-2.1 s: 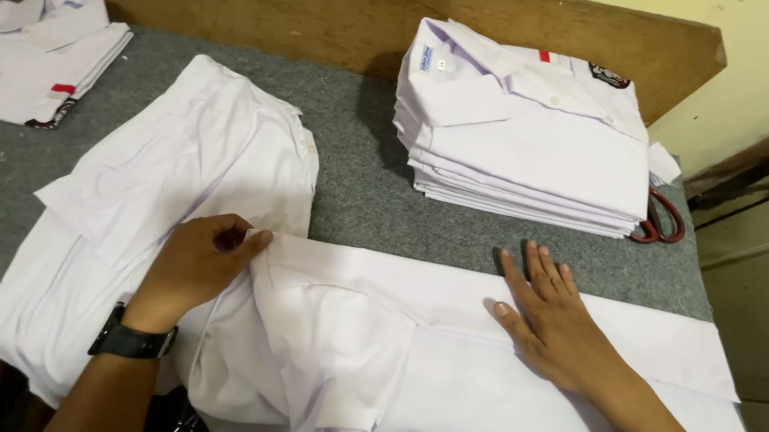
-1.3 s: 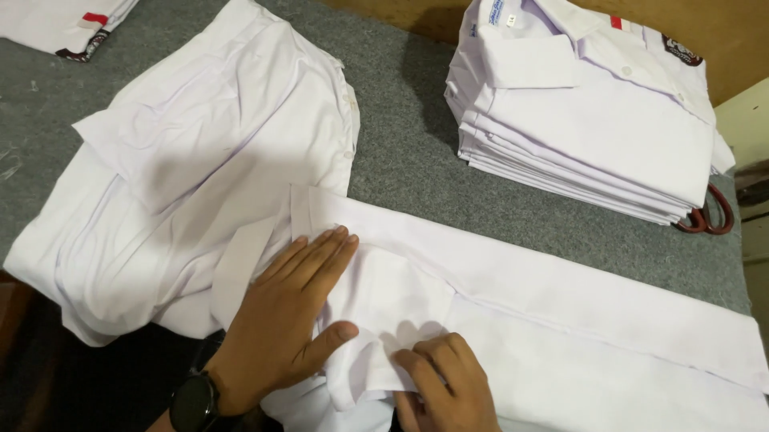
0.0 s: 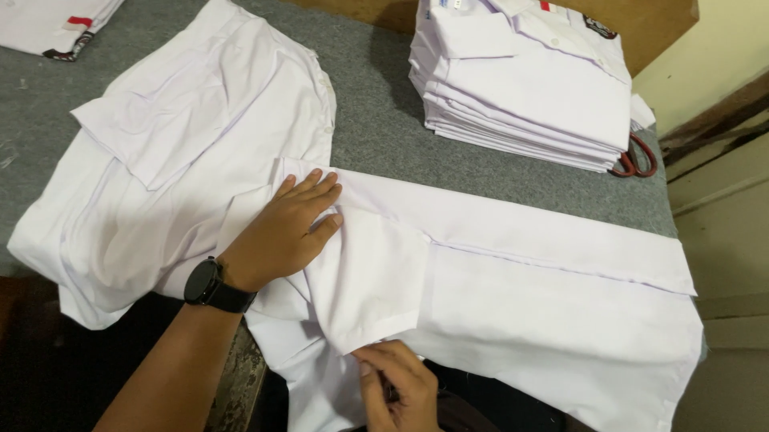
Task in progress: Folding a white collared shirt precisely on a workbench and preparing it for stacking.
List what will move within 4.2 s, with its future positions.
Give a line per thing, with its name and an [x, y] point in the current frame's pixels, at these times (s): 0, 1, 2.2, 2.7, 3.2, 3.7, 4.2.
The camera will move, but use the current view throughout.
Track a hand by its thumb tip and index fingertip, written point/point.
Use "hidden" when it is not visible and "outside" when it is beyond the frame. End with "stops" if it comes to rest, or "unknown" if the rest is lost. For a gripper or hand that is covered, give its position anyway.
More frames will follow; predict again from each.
white collared shirt: [457, 282] [464, 280] [471, 276] [473, 284] [473, 282] [479, 281] [481, 277]
left hand: [336, 219]/[342, 187] [392, 208]/[408, 209] [396, 255]/[419, 230] [301, 270]/[326, 227] [316, 287]/[352, 260] [306, 285]/[346, 271] [324, 312]/[377, 272]
right hand: [366, 362]/[350, 351] [447, 308]/[457, 283] [438, 321]/[426, 295] [354, 344]/[334, 331] [440, 293]/[407, 250] [453, 286]/[420, 258] [441, 318]/[415, 273]

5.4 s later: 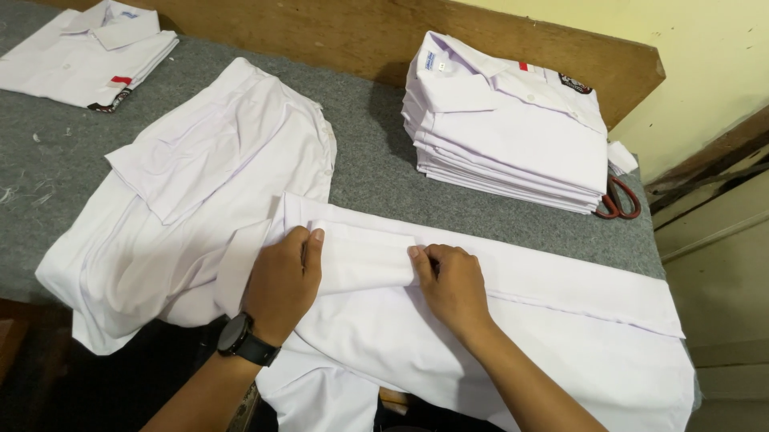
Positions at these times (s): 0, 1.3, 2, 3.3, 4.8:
white collared shirt: [451, 306] [457, 311] [453, 312] [425, 304] [440, 312]
left hand: [318, 233]/[310, 262] [333, 273]/[344, 260] [336, 254]/[346, 254] [296, 271]/[347, 238] [307, 213]/[293, 208]
right hand: [419, 250]/[419, 270] [394, 269]/[380, 260] [347, 264]/[346, 255] [673, 331]/[647, 303] [644, 298]/[655, 286]

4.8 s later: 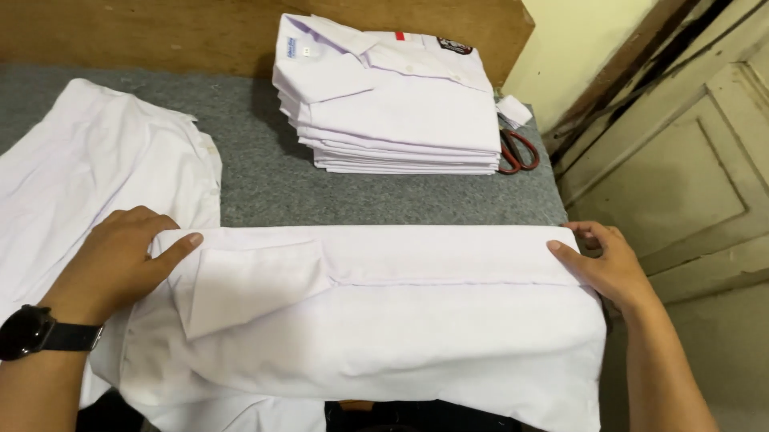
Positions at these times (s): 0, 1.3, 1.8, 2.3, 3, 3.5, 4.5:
white collared shirt: [361, 312] [356, 302] [350, 263] [363, 266] [361, 250] [361, 250] [344, 242]
left hand: [195, 242]/[182, 239] [172, 244]/[164, 246] [149, 159]/[144, 177] [205, 178]/[194, 184] [352, 249]/[346, 187] [271, 199]/[273, 170] [182, 181]/[190, 182]
right hand: [553, 245]/[562, 230] [567, 236]/[585, 266] [597, 188]/[603, 217] [553, 192]/[568, 217] [480, 203]/[532, 178] [453, 213]/[480, 159] [276, 233]/[265, 179]

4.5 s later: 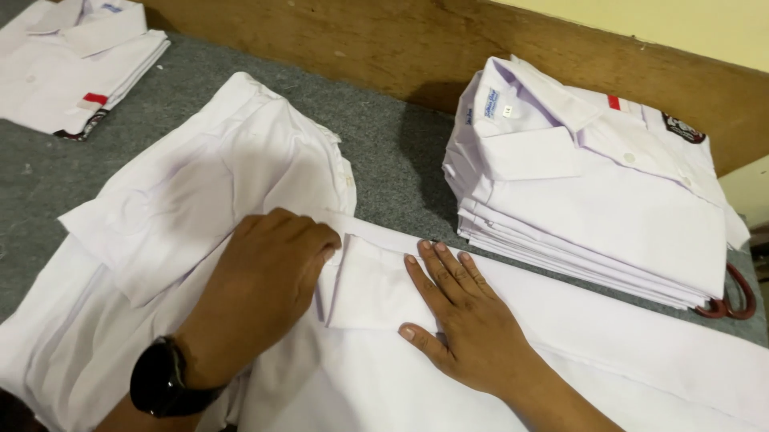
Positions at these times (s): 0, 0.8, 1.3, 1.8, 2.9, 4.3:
white collared shirt: [493, 384] [464, 367] [465, 354] [471, 352] [486, 387] [486, 387]
left hand: [324, 248]/[331, 246] [328, 304]/[327, 267] [336, 297]/[326, 306] [335, 295]/[325, 305] [411, 323]/[415, 302] [469, 367]/[489, 295]
right hand: [404, 329]/[409, 259] [347, 302]/[339, 241] [336, 302]/[348, 286] [331, 294]/[335, 292] outside [619, 378]/[653, 327]

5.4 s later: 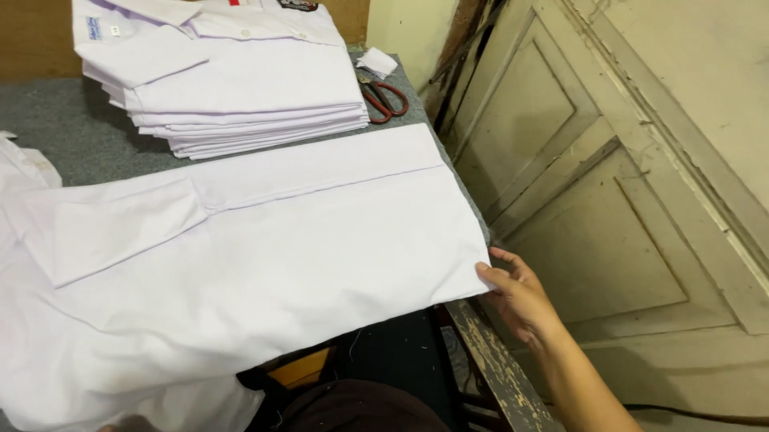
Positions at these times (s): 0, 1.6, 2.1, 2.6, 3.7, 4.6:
white collared shirt: [240, 264] [255, 269] [250, 270] [231, 274] [245, 275] [241, 240]
right hand: [480, 266]/[493, 249] [476, 297]/[478, 284] [502, 284]/[497, 287] [547, 274]/[542, 292] [494, 260]/[461, 260] [452, 199]/[452, 202]

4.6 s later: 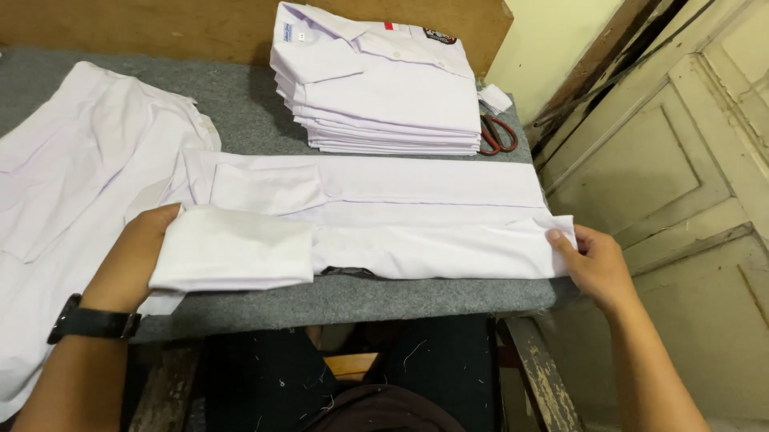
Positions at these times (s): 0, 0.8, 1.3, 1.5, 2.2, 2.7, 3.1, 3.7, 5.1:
left hand: [196, 242]/[205, 241] [178, 208]/[135, 162] [200, 223]/[170, 191] [192, 223]/[167, 186] [396, 298]/[402, 242] [205, 241]/[180, 237] [185, 241]/[173, 265] [190, 234]/[164, 243] [412, 307]/[406, 238]
right hand: [554, 234]/[550, 238] [552, 228]/[556, 261] [549, 232]/[558, 265] [553, 235]/[557, 261] [546, 213]/[558, 247] [548, 219]/[563, 233] [548, 228]/[568, 231] [545, 229]/[566, 230] [542, 225]/[549, 211]

